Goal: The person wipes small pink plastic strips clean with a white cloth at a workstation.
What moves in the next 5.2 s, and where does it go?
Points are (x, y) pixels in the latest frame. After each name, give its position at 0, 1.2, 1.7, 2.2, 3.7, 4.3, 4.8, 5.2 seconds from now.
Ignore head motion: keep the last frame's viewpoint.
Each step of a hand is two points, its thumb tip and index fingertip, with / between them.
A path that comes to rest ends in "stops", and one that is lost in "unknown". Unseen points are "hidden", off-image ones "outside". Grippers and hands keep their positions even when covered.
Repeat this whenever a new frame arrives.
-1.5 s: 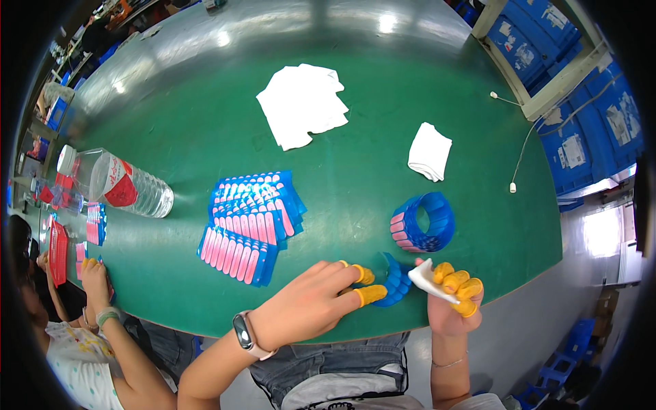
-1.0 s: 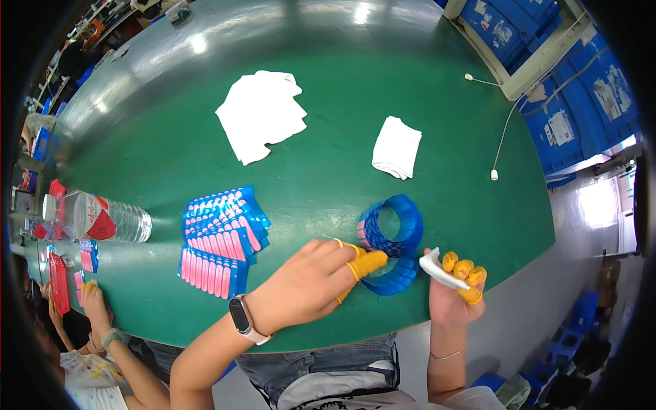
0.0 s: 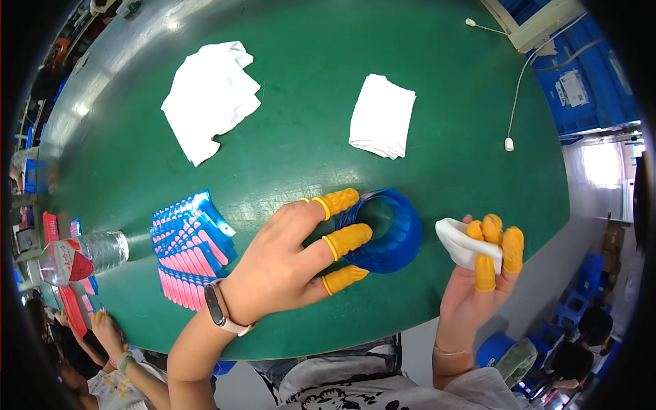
white wiping cloth: (463, 244) (408, 228) (429, 230) (444, 285) (381, 308) (440, 240) (453, 231) (450, 246)
curled stack of blue sheets: (379, 230) (371, 211) (374, 221) (371, 222) (375, 222) (368, 217) (371, 223) (362, 223)
blue sheet of pink strips: (384, 262) hidden hidden (412, 257) (401, 261) hidden hidden hidden
blue sheet of pink strips: (187, 289) (187, 289) (187, 289) (187, 289) (187, 289) (187, 289) (187, 289) (207, 296)
left hand: (350, 274)/(362, 231) (355, 273)/(359, 243) (359, 270)/(362, 242) (358, 271)/(361, 242) (346, 267)/(358, 241) (344, 271)/(350, 223) (326, 235)/(337, 212) (214, 258)/(192, 225)
right hand: (485, 270)/(505, 229) (410, 271)/(390, 268) (426, 265)/(412, 265) (431, 318)/(427, 322) (392, 330)/(377, 333) (463, 260)/(462, 237) (486, 245)/(488, 216) (479, 253)/(485, 222)

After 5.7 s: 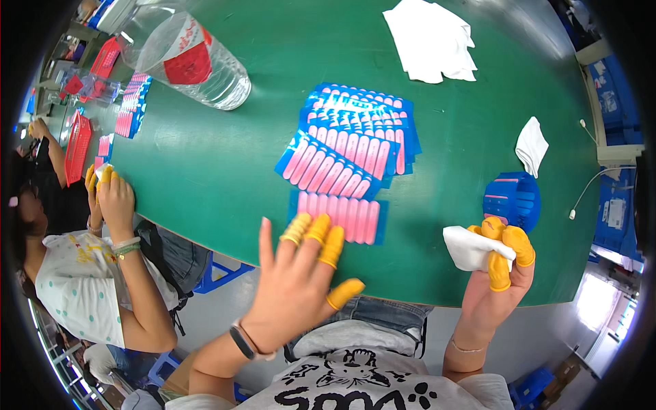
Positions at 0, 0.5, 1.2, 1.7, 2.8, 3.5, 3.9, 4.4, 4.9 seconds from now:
white wiping cloth: (473, 248) (343, 255) (363, 242) (351, 261) (358, 254) (357, 250) (350, 256) (415, 203) (399, 218)
blue sheet of pink strips: (338, 217) (364, 241) (365, 244) (367, 242) (367, 234) (353, 244) (354, 239) (352, 242) (350, 243)
left hand: (350, 286)/(336, 236) (340, 310)/(326, 276) (339, 309)/(327, 282) (342, 308)/(333, 281) (341, 303)/(336, 284) (331, 299)/(322, 272) (324, 303)/(317, 278) (320, 301)/(317, 281) (327, 300)/(323, 281)
right hand: (494, 267)/(507, 231) (355, 283)/(339, 267) (373, 264)/(367, 248) (361, 285)/(359, 272) (370, 275)/(361, 262) (364, 275)/(364, 265) (360, 280)/(358, 270) (402, 242)/(400, 228) (400, 250)/(392, 234)

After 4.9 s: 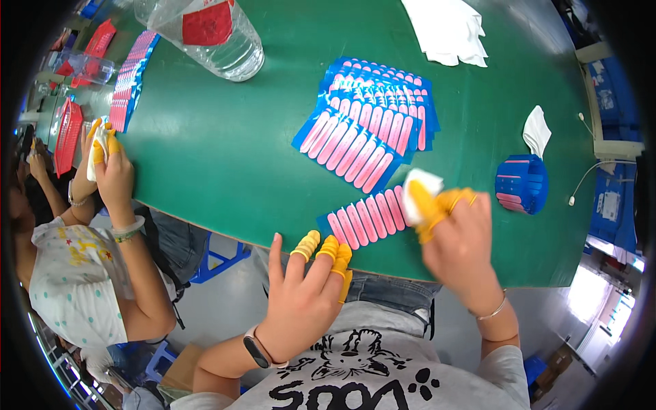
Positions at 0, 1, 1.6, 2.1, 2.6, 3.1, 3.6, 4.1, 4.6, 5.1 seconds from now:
white wiping cloth: (420, 194) (375, 213) (380, 225) (453, 236) (469, 219) (533, 245) (536, 247) (473, 232) (426, 239) (451, 209)
blue sheet of pink strips: (369, 219) (372, 208) (372, 207) (372, 256) (399, 277) (418, 239) (432, 251) (437, 285) (400, 280) (411, 268)
left hand: (342, 281)/(339, 260) (349, 283)/(345, 260) (351, 281)/(345, 258) (357, 277)/(343, 227) (385, 331)/(403, 255) (395, 296)/(401, 205) (401, 293)/(417, 213) (422, 325)/(426, 278) (412, 268)/(428, 240) (412, 261)/(419, 236)
right hand: (421, 227)/(414, 209) (387, 233)/(387, 220) (396, 239)/(399, 226) (446, 249)/(457, 224) (499, 211)/(477, 196) (547, 253)/(536, 215) (556, 260)/(540, 212) (499, 238)/(477, 201) (443, 263)/(436, 245) (446, 249)/(439, 224)

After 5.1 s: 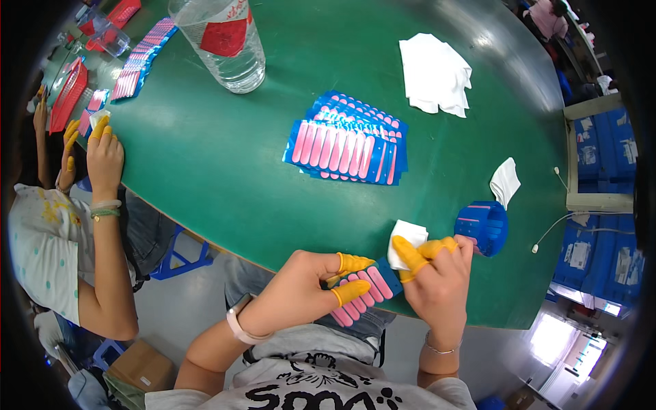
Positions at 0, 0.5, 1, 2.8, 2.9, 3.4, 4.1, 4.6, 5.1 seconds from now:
white wiping cloth: (406, 242) (397, 235) (414, 257) (465, 284) (463, 271) (484, 268) (398, 246) (393, 233) (346, 226)
blue sheet of pink strips: (363, 291) (357, 281) (365, 288) (454, 262) (466, 247) hidden hidden hidden hidden
blue sheet of pink strips: (332, 149) (332, 149) (332, 149) (332, 149) (332, 149) (332, 149) (332, 149) (335, 178) (318, 215)
left hand: (364, 285)/(373, 264) (354, 276)/(359, 254) (374, 280)/(370, 252) (453, 270)/(475, 249) (447, 252)/(474, 230) (450, 250)/(474, 222) (324, 220)/(312, 179) (343, 238)/(336, 186) (344, 277)/(335, 229)
right hand: (398, 278)/(393, 254) (396, 261)/(396, 241) (413, 276)/(419, 247) (466, 296)/(475, 296) (458, 280)/(467, 276) (479, 279)/(484, 282) (395, 271)/(400, 265) (394, 256)/(396, 249) (358, 240)/(353, 222)

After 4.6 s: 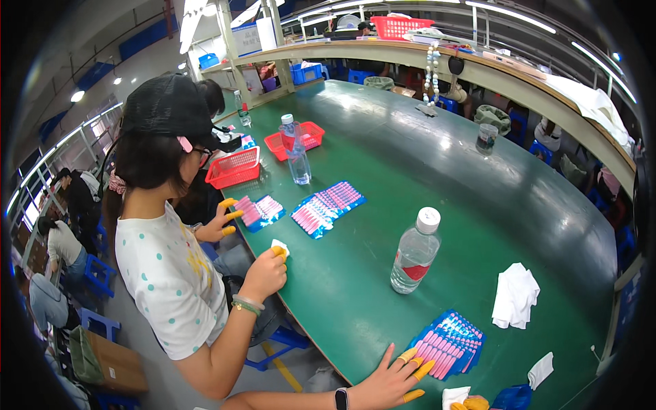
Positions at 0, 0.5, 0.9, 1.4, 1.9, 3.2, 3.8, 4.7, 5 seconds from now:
white wiping cloth: (455, 397) (426, 389) (425, 387) (448, 384) (442, 387) (410, 393) (445, 388) (418, 394) (423, 389)
blue sheet of pink strips: (435, 360) (416, 378) (411, 384) (424, 394) (425, 391) stops
left hand: (419, 396)/(431, 365) outside/(419, 389) outside/(415, 396) outside/(409, 401) outside/(412, 400) outside/(396, 409) outside/(399, 405) outside/(402, 404) outside/(402, 400)
right hand: outside/(454, 405) (429, 399)/(432, 388) (423, 406)/(426, 392) (440, 403)/(442, 390) (435, 404)/(437, 392) (428, 405)/(425, 395) (439, 409)/(438, 401) (410, 409)/(416, 396) (412, 408)/(421, 396)

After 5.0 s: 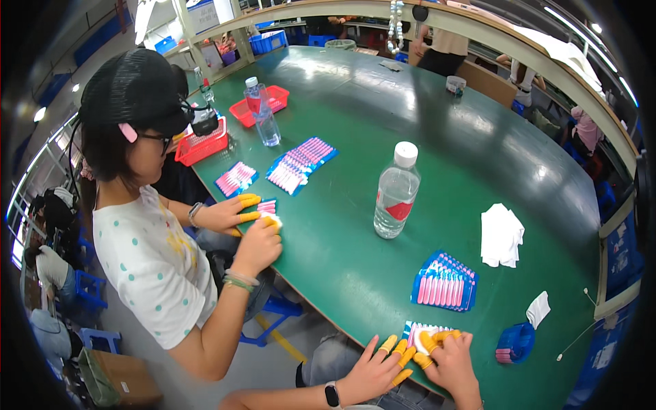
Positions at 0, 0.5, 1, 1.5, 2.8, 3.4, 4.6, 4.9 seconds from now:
white wiping cloth: (425, 338) (432, 339) (428, 346) (457, 327) (415, 333) (440, 325) (515, 393) outside
blue sheet of pink strips: (428, 335) (424, 341) (425, 339) (433, 330) (426, 328) (422, 333) (424, 344) (456, 390)
left hand: (405, 372)/(406, 352) (408, 378)/(411, 355) (409, 375)/(413, 351) (411, 368)/(411, 347) (401, 377)/(404, 355) (401, 376)/(406, 354) (409, 356)/(409, 328) (436, 389)/(451, 383)
right hand: (418, 359)/(425, 345) (423, 354)/(427, 343) (428, 355)/(432, 344) (444, 339)/(450, 331) (423, 350)/(425, 348) (435, 345)/(436, 337) (506, 387)/(497, 390) (512, 409)/outside

